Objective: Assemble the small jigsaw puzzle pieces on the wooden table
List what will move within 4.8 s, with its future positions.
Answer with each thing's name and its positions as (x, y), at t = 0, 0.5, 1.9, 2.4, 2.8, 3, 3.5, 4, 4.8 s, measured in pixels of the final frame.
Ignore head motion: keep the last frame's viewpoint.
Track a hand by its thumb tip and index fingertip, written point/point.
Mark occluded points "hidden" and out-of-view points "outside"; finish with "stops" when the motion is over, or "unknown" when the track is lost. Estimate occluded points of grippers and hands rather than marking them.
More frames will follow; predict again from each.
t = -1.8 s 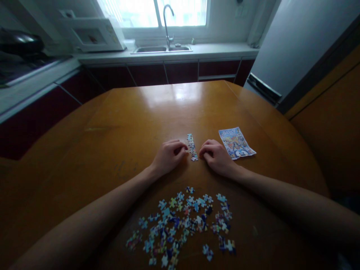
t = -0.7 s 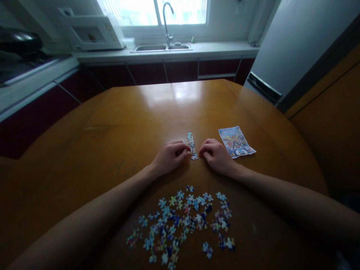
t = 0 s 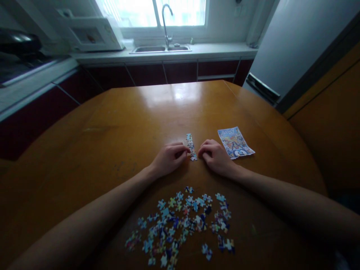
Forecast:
left hand: (187, 152)/(191, 155) (188, 152)/(191, 155) (188, 153)/(192, 155) (190, 152)/(193, 150) (196, 160)/(195, 156) (196, 161)/(194, 156) (194, 161)/(194, 159) (192, 160)/(193, 162) (192, 160)/(192, 163)
right hand: (204, 153)/(199, 159) (207, 167)/(203, 170) (215, 215)/(212, 217) (197, 155)/(198, 153) (196, 156)/(195, 151) (195, 158)/(194, 154) (198, 159)/(194, 159) (197, 162)/(195, 165) (199, 163)/(194, 168)

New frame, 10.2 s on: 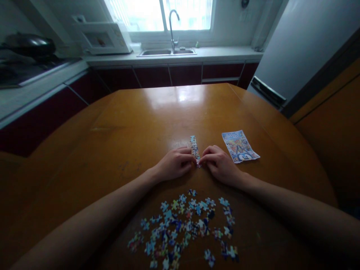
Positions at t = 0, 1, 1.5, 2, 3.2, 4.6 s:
right hand: (205, 161)/(199, 166) (207, 158)/(199, 158) (206, 159)/(200, 160) stops

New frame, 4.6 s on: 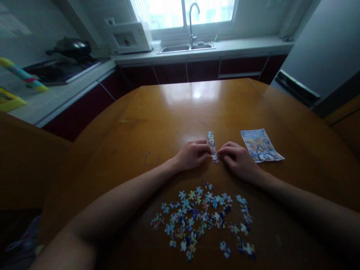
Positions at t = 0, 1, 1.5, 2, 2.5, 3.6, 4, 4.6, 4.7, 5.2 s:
dark blue and purple puzzle piece: (241, 246) (241, 246) (241, 246) (241, 246) (241, 246) (241, 246) (241, 246) (229, 197) (228, 190) (220, 159)
left hand: (207, 153)/(211, 157) (207, 154)/(211, 157) (211, 167)/(216, 171) (220, 201)/(226, 194) (220, 207)/(227, 192) (222, 183)/(221, 186) (222, 182)/(220, 186) (223, 181)/(220, 185) (223, 173)/(221, 178) (216, 159)/(216, 158)
right hand: (224, 155)/(218, 157) (224, 155)/(218, 157) (223, 154)/(218, 156) (223, 153)/(218, 155) (222, 153)/(218, 155) (222, 154)/(217, 156) (235, 179)/(230, 181) (248, 247)/(240, 246) (244, 240)/(239, 245) (220, 163)/(222, 160)

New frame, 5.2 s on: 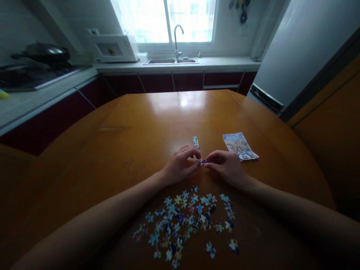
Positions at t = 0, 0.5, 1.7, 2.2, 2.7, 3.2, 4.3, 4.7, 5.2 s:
dark blue and purple puzzle piece: (204, 161) (202, 166) stops
left hand: (201, 161)/(200, 160) (203, 169)/(202, 167) (201, 170)/(200, 169) (200, 169)/(201, 168) (200, 164)/(191, 172) (199, 163)/(190, 171) (197, 161)/(196, 169) (199, 163)/(196, 170) (197, 160)/(196, 167)
right hand: (204, 165)/(206, 162) (204, 169)/(204, 167) (206, 168)/(205, 171) (206, 166)/(204, 168) (209, 166)/(204, 169) (208, 166)/(203, 169) stops

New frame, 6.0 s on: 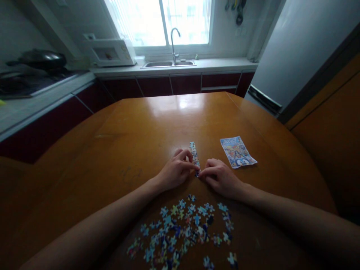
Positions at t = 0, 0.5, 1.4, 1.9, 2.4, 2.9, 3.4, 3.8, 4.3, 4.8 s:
light blue puzzle piece: (164, 211) (164, 211) (164, 211) (164, 211) (164, 211) (165, 209) (167, 206) (168, 200) (168, 199) (172, 197)
left hand: (191, 167)/(201, 171) (185, 161)/(189, 160) (187, 160)/(191, 160) (189, 161)/(192, 160) (191, 163)/(192, 164) (162, 209)/(169, 208) (163, 200)/(166, 203) (166, 197)/(161, 200) (163, 199)/(164, 200) (167, 199)/(164, 199)

